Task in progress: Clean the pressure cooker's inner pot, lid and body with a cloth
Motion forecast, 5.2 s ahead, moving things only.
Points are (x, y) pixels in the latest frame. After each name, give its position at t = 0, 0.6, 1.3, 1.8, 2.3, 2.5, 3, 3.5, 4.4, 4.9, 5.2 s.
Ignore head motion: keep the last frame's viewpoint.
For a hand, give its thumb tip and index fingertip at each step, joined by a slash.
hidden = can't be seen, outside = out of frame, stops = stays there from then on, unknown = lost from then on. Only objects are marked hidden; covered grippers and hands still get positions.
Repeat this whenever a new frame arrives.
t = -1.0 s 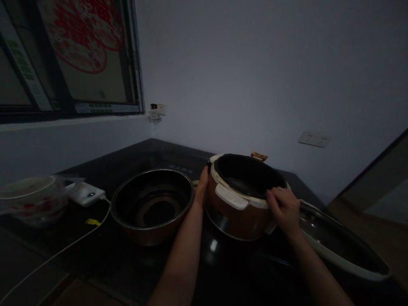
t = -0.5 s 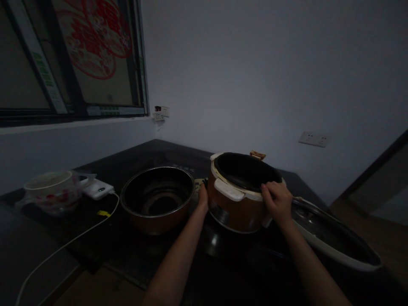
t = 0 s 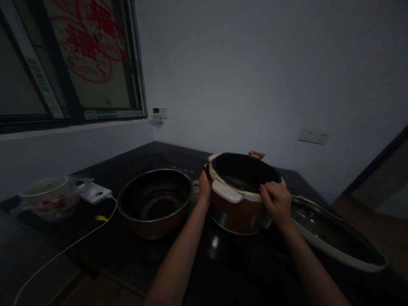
brown and white pressure cooker body: (243, 195) (243, 194) (242, 194) (240, 193) (237, 189) (234, 188) (231, 180) (231, 181) (235, 186) stops
black cleaning cloth: (207, 172) (209, 189) (209, 207) (227, 215) (227, 206) (221, 202) (226, 201) (222, 197) (214, 194) (215, 207) (251, 243)
left hand: (205, 171)/(211, 168) (210, 196)/(206, 186) (204, 199)/(208, 193) (229, 218)/(214, 202) (231, 208)/(214, 191) (226, 201)/(211, 186) (234, 206)/(217, 182) (228, 202)/(215, 181) (220, 199)/(211, 183) (215, 207)/(212, 197) (248, 233)/(246, 225)
right hand: (260, 186)/(263, 197) (261, 186)/(263, 198) (261, 187)/(261, 197) (259, 203)/(256, 182) (248, 197)/(253, 190) (239, 191)/(246, 187) (222, 178)/(232, 179) (222, 178)/(229, 171) (247, 187)/(251, 180) (260, 206)/(258, 191) (262, 244)/(260, 236)

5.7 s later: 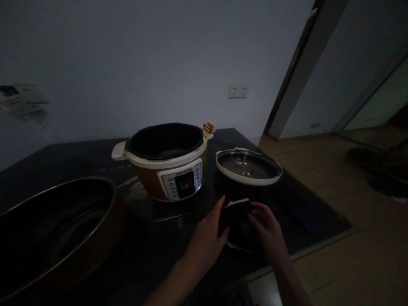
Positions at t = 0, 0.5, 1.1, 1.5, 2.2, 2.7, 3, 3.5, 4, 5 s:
copper-colored inner pot: (54, 238) (54, 238) (54, 238) (54, 238) (54, 238) (54, 238) (54, 238) (67, 236) (71, 231) (66, 102)
black cleaning cloth: (239, 224) (250, 224) (243, 224) (243, 222) (248, 220) (258, 220) stops
left hand: (224, 229)/(225, 198) (242, 242)/(245, 228) (240, 247)/(241, 231) (240, 253)/(241, 232) (264, 279)/(256, 239) (188, 265)/(203, 236) unknown
right hand: (247, 214)/(250, 205) (258, 217)/(256, 208) (250, 217)/(243, 211) (253, 219)/(244, 208) (256, 216)/(253, 207) (252, 230)/(249, 211) unknown

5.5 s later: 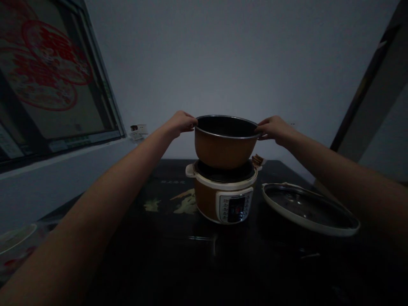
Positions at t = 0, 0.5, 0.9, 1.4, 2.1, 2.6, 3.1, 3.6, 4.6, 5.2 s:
copper-colored inner pot: (226, 142) (227, 152) (225, 159) (224, 165) stops
white-rimmed pressure cooker lid: (309, 210) (309, 210) (309, 210) (309, 210) (309, 210) (309, 210) (309, 210) (309, 210) (303, 205) (302, 205)
left hand: (199, 125)/(199, 123) (201, 139)/(202, 139) (200, 148)/(200, 148) (199, 156)/(198, 155) (200, 163)/(199, 161) (200, 165)/(200, 161) (202, 159)/(201, 153) (284, 186)/(294, 183) (339, 233)/(344, 228) (330, 226)/(336, 219)
right hand: (254, 132)/(254, 131) (253, 138)/(255, 140) (251, 147)/(253, 148) (249, 160)/(250, 158) (249, 164)/(248, 160) (248, 166)/(248, 160) (247, 163)/(249, 157) (326, 176)/(316, 171) (335, 237)/(334, 228) (329, 236)/(329, 223)

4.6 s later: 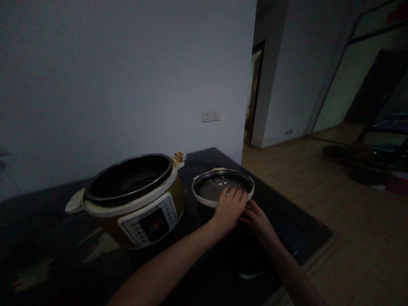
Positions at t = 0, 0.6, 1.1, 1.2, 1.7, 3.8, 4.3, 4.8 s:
white-rimmed pressure cooker lid: (222, 187) (221, 188) (226, 177) (229, 172) (212, 173) (137, 167) (138, 172) (137, 178)
left hand: (243, 203)/(246, 197) (237, 200)/(241, 192) (230, 182)/(230, 167) (230, 178)/(229, 162) (183, 173)/(178, 151) (59, 193)/(74, 183) (60, 192)/(75, 182) (62, 192)/(77, 181)
right hand: (241, 208)/(242, 198) (239, 208)/(240, 195) (238, 205)/(237, 197) (239, 203)/(240, 194) (220, 212)/(247, 180) (112, 146)/(121, 139) (113, 154)/(118, 147) (112, 158)/(122, 151)

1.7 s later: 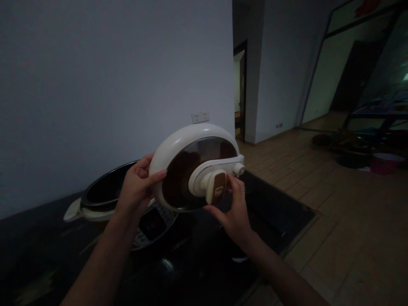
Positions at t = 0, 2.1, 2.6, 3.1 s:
white-rimmed pressure cooker lid: (196, 169) (130, 173) (131, 177) (131, 183)
left hand: (168, 171)/(163, 153) (56, 204)/(69, 194) (57, 203)/(70, 192) (59, 202)/(72, 192)
right hand: (206, 203)/(226, 172) (103, 155)/(112, 147) (105, 163)/(110, 155) (105, 166)/(114, 159)

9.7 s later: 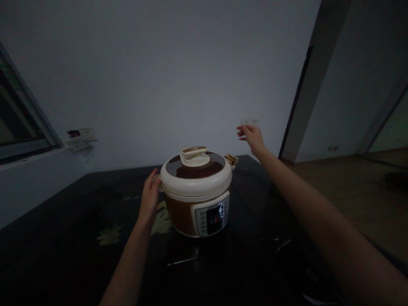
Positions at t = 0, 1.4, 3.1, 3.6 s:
brown and white pressure cooker body: (198, 208) (198, 209) (225, 206) (225, 205)
white-rimmed pressure cooker lid: (196, 173) (193, 174) (225, 171) (226, 171)
left hand: (159, 177)/(158, 169) (160, 178)/(165, 174) (190, 171)/(195, 170) (191, 172)/(196, 171)
right hand: (242, 127)/(237, 129) (227, 159)/(221, 160) (257, 161)/(249, 159) unknown

